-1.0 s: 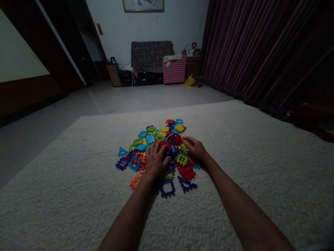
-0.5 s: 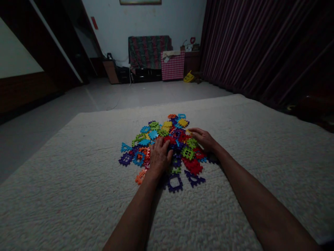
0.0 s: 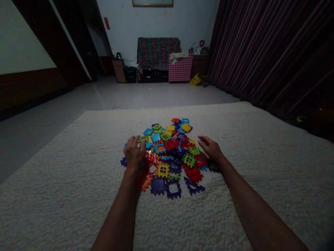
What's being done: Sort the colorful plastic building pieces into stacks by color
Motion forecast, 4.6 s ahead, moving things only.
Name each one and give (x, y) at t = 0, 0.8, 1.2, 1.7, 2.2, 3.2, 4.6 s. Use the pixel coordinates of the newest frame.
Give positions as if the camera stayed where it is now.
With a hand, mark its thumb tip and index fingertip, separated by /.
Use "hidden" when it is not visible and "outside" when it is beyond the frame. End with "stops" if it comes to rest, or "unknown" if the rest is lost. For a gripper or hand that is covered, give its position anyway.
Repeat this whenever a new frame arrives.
pile of colorful plastic pieces: (167, 152) (169, 152) (168, 154) (169, 153) (169, 159) (170, 154) (169, 148)
orange square frame piece: (176, 121) (176, 121) (176, 121) (176, 121) (176, 120) (162, 125) (162, 125)
left hand: (145, 142)/(141, 138) (141, 151)/(136, 147) (140, 152)/(137, 147) (143, 146)/(144, 142) (156, 127)/(152, 124) (181, 201)/(177, 174) (184, 153)/(183, 147)
right hand: (198, 142)/(195, 139) (205, 158)/(201, 149) (198, 175)/(196, 156) (192, 146)/(187, 145) (173, 123)/(176, 118) (205, 178)/(196, 151) (195, 134)/(192, 129)

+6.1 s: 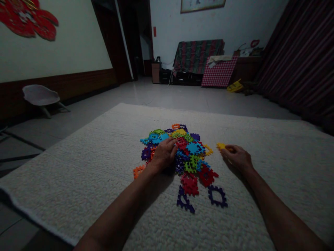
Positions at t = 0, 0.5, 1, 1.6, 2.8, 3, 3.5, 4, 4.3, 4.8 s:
yellow plastic tile: (221, 146) (206, 145) stops
orange triangle piece: hidden hidden hidden hidden hidden hidden hidden (156, 145) (162, 141) (225, 139)
bunch of orange pieces: hidden (159, 150) (153, 148) (169, 142) (230, 152) (243, 159) stops
left hand: (175, 146)/(178, 142) (156, 155)/(158, 148) (150, 146)/(150, 139) (165, 146)/(165, 136) (146, 163)/(145, 158) (144, 174)/(142, 169) (144, 171)/(142, 168) (154, 147)/(154, 145) (161, 143)/(159, 139) (166, 145)/(166, 142)
right hand: (223, 149)/(225, 148) (187, 156)/(182, 153) (159, 153)/(161, 150) (175, 144)/(175, 137) (227, 145)/(231, 142) (208, 146)/(205, 141) (159, 156)/(157, 152) (160, 143)/(157, 144) (162, 147)/(159, 139) (228, 142)/(229, 138)

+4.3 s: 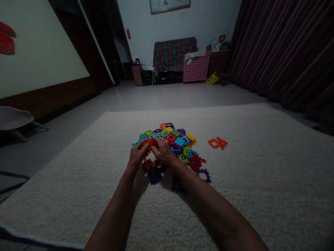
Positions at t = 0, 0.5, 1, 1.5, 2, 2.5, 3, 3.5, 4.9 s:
orange square frame piece: (163, 125) (163, 125) (163, 125) (163, 125) (164, 125) (164, 124) (197, 134) stops
orange triangle piece: (151, 142) (205, 129) (250, 138) stops
solid orange tile: hidden (163, 142) (167, 142) (165, 136) (204, 135) (222, 139) (222, 139) (222, 139) hidden
small orange piece: hidden hidden hidden hidden hidden hidden hidden (160, 139) (196, 134)
left hand: (151, 144)/(149, 140) (155, 144)/(156, 141) (165, 147)/(166, 143) (163, 135)/(165, 136) (168, 125)/(169, 126) (166, 124)/(165, 127) (183, 121)/(181, 121) (159, 142)/(157, 145) (163, 143)/(165, 140)
right hand: (152, 146)/(149, 140) (206, 131)/(207, 128) (184, 141)/(186, 134) (187, 137)/(185, 134) (206, 134)/(204, 132) (208, 135)/(203, 134) (208, 134)/(205, 132) (187, 144)/(184, 142) (193, 135)/(190, 131)

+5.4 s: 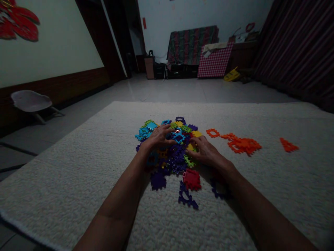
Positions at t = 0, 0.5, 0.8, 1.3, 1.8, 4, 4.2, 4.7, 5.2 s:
left hand: (174, 142)/(174, 133) (166, 136)/(168, 136) (179, 138)/(183, 136) (186, 147)/(186, 151) (173, 133)/(174, 132) (164, 132)/(167, 132) (166, 132)/(168, 132) (196, 191)/(196, 163) (198, 174)/(199, 161)
right hand: (187, 150)/(189, 142) (200, 152)/(197, 146) (199, 143)/(193, 141) (204, 145)/(199, 143) (204, 142)/(202, 140) unknown

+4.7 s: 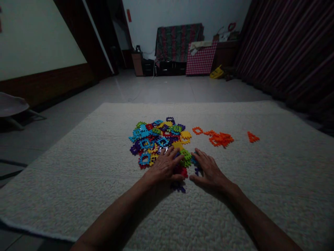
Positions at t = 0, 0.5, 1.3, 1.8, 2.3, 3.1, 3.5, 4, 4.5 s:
purple square frame piece: (202, 174) (202, 174) (202, 174) (202, 174) (202, 174) (202, 174) (205, 178) (193, 185) (193, 185)
left hand: (184, 179)/(184, 158) (185, 166)/(186, 156) (177, 159)/(178, 156) (164, 144)/(165, 140) (147, 127)/(147, 124) (145, 142)/(147, 141) (165, 174)/(166, 163) (168, 174)/(175, 168) (182, 158)/(188, 150)
right hand: (193, 175)/(191, 154) (193, 169)/(187, 156) (191, 162)/(185, 154) (174, 140)/(171, 133) (184, 139)/(183, 135) (190, 138)/(188, 135) (207, 176)/(202, 165) (184, 160)/(181, 160) (200, 158)/(196, 158)

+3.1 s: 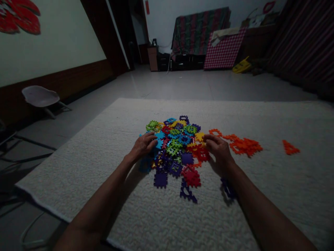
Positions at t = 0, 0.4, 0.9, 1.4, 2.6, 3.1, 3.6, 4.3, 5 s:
pile of colorful plastic pieces: (172, 149) (173, 151) (170, 148) (172, 146) (192, 136) (192, 136) (180, 142) (172, 142) (168, 146)
purple square frame piece: (228, 190) (224, 194) (206, 197) (206, 197) (206, 197) (206, 197) (206, 197) (206, 197) hidden
left hand: (156, 142)/(158, 141) (175, 179)/(177, 168) (179, 180)/(186, 174) (195, 164)/(203, 156) (228, 166)/(228, 167) (224, 169)/(228, 166) (207, 167)/(207, 168) (215, 154)/(215, 148) (221, 204)/(218, 196)
right hand: (206, 142)/(204, 139) (226, 190)/(220, 175) (198, 166)/(194, 165) (218, 167)/(213, 167) (248, 148)/(242, 136) (237, 141)/(233, 139) (239, 140)/(234, 137) (235, 141)/(232, 139) (237, 143)/(233, 140)

